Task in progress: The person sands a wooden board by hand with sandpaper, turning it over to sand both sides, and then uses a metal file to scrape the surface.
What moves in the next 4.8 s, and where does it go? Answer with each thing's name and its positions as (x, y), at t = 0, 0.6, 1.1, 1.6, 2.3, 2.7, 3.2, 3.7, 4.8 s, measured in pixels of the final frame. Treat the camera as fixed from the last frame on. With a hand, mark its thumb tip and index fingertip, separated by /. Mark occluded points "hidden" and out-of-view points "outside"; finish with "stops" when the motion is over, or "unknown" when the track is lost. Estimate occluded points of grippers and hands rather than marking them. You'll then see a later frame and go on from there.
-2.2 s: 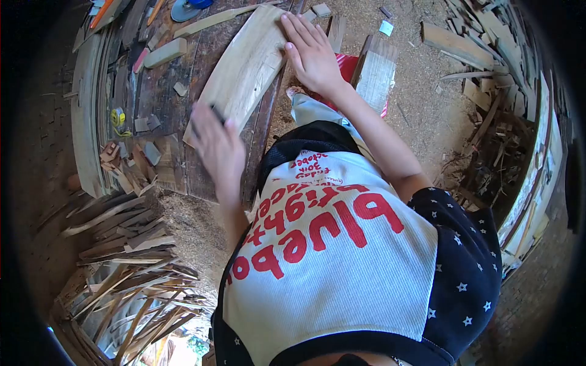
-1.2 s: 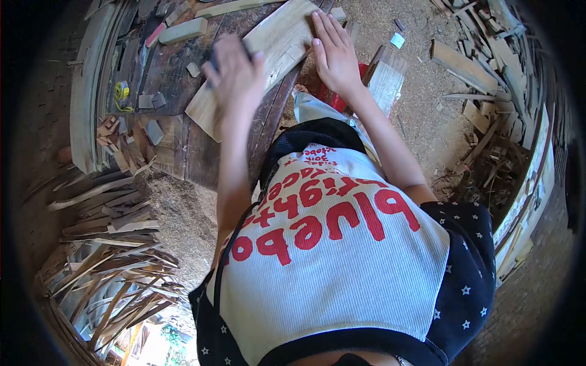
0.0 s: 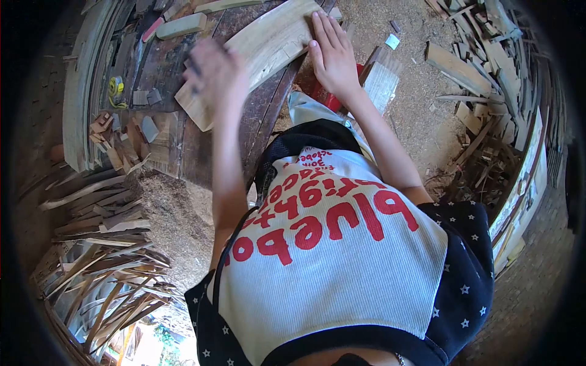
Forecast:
dark sandpaper sheet: (207, 62) (214, 62) (183, 89) (176, 91) (187, 72) (182, 51) (178, 44) stops
left hand: (235, 48)/(206, 40) (242, 52)/(211, 44) (206, 71)/(181, 68) (203, 75)/(176, 73) (215, 62)/(190, 54) (202, 57)/(193, 38) (168, 9)/(161, 5) outside unknown

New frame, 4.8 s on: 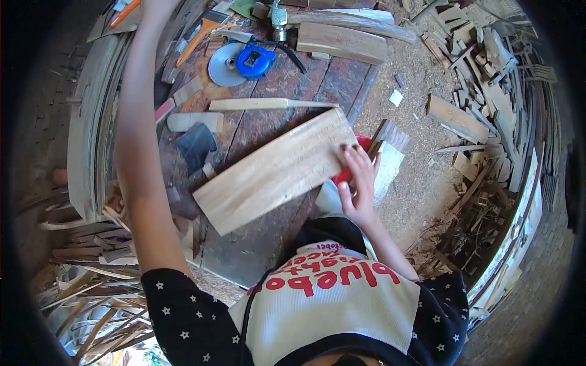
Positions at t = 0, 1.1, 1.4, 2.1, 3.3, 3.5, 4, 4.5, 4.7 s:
light wooden board: (277, 171) (269, 194) (269, 186) (271, 189) (272, 186) (273, 186) stops
long metal file with black handle: hidden (336, 155) (340, 163) (337, 144) (363, 162) (352, 107) (360, 112) (365, 107) (367, 161)
left hand: outside (299, 214)/(278, 174) (284, 207)/(250, 164) (318, 190)/(279, 145) (325, 181)/(284, 138) (325, 182)/(286, 141) (327, 187)/(291, 142) stops
right hand: (343, 182)/(348, 154) (352, 213)/(350, 203) (349, 218)/(353, 205) (353, 201)/(356, 199) (361, 192)/(361, 187) (360, 175)/(362, 168) (361, 178)/(362, 172) (363, 179)/(363, 170) (362, 195)/(362, 185)

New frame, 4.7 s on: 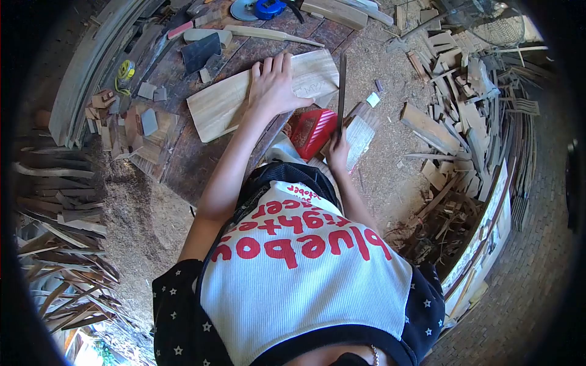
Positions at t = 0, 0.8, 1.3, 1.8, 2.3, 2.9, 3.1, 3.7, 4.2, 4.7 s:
long metal file with black handle: (342, 101) (342, 65) (347, 63) (346, 68) (339, 82) (346, 89) (348, 92) (349, 89) (349, 93) (349, 84)
left hand: (307, 100)/(286, 52) (306, 100)/(285, 53) (308, 104)/(290, 56) (309, 105)/(291, 56) (307, 102)/(287, 54) (309, 106)/(294, 58) stops
right hand: (335, 132)/(335, 124) (336, 112)/(336, 107) (336, 110)/(338, 104) (338, 117)/(339, 111) (334, 126)/(335, 121) (336, 126)/(336, 123) (336, 128)/(336, 125) (343, 126)/(336, 137) (342, 128)/(334, 138) (346, 128)/(340, 129)

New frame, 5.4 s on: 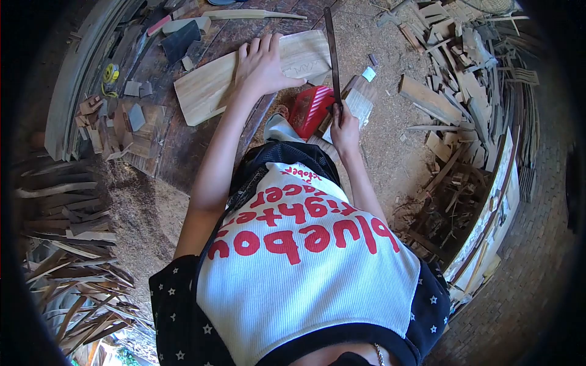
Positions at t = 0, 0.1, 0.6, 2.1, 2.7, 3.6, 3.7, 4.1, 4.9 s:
light wooden board: (254, 73) (254, 73) (254, 74) (252, 72) (232, 89) (207, 124) (205, 129) (196, 144) (189, 151)
long metal file with black handle: (333, 62) (334, 62) (318, 63) (332, 78) (330, 89) (295, 59) (293, 64) (241, 68) (273, 96)
left hand: (298, 80)/(277, 33) (297, 80)/(277, 33) (297, 80)/(276, 33) (298, 80)/(270, 34) (281, 86)/(240, 55) (255, 109)/(205, 85) (250, 113)/(199, 90) (235, 124)/(184, 107) (225, 129)/(174, 116)
right hand: (335, 105)/(334, 105) (335, 103)/(331, 108) (326, 104)/(323, 119) (331, 118)/(331, 113) (328, 123)/(330, 114) (303, 105)/(304, 99) (303, 105)/(304, 100) (272, 105)/(275, 102) (297, 125)/(296, 118)

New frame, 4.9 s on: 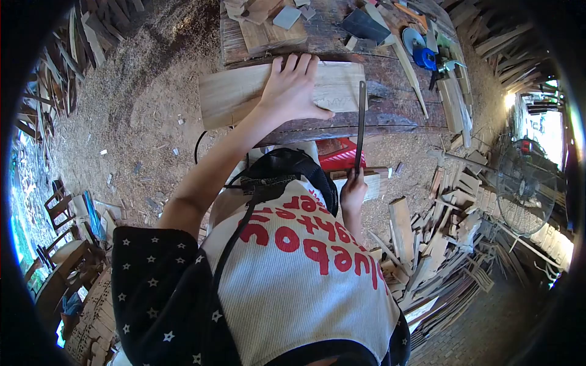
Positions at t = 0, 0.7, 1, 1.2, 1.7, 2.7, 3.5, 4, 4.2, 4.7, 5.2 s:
light wooden board: (283, 91) (282, 94) (281, 98) (279, 97) (282, 103) (289, 102) (289, 103) (287, 100) (288, 95) (289, 84) (289, 64)
long metal file with black handle: (361, 132) (359, 135) (365, 119) (359, 148) (361, 130) (360, 118) (362, 115) (375, 174) (382, 165) (386, 135) (382, 126)
left hand: (325, 114)/(312, 58) (323, 119)/(314, 63) (323, 125)/(314, 69) (323, 123)/(310, 69) (323, 131)/(315, 75) (324, 130)/(322, 74) (324, 131)/(323, 77) (320, 128)/(318, 72) (324, 122)/(322, 72) (335, 95)/(317, 68) (346, 68)/(333, 48)
right hand: (351, 165)/(354, 160) (343, 170)/(346, 164) (345, 156)/(348, 152) (341, 178)/(343, 171) (345, 166)/(347, 163) (345, 159)/(346, 157) (344, 160)/(347, 157) (353, 199)/(351, 198) (358, 191)/(354, 191) (361, 172)/(356, 170) (358, 162)/(352, 162)

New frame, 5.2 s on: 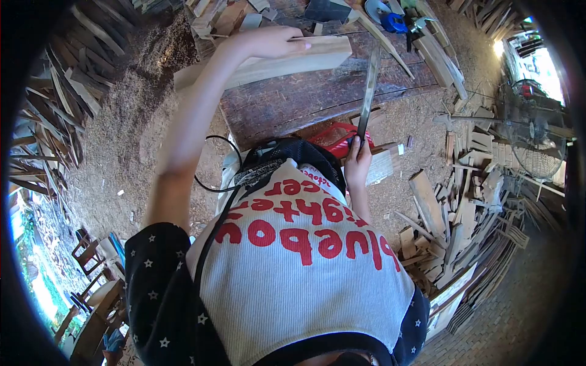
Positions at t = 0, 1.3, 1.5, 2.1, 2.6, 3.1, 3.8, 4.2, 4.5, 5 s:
light wooden board: (264, 62) (262, 68) (261, 67) (261, 75) (256, 75) (256, 74) (260, 68) stops
long metal file with black handle: (369, 96) (350, 84) (353, 84) (361, 84) (359, 95) (359, 87) (354, 55) (352, 46) (363, 80) (361, 85)
left hand: (313, 50)/(300, 38) (339, 66)/(323, 44) (341, 72)/(341, 58) (335, 69)/(327, 56) (335, 68)/(324, 55) (335, 66)/(323, 50) (335, 63)/(325, 45) (333, 56)/(326, 44) (334, 56)/(326, 43) (340, 62)/(326, 44)
right hand: (355, 136)/(351, 138) (345, 126)/(347, 123) (347, 114)/(352, 100) (357, 102)/(361, 93) (356, 112)/(362, 103) (358, 111)/(363, 104) (356, 94)/(361, 87) (359, 89)/(363, 86) (353, 84)/(359, 82) (361, 96)/(367, 90)

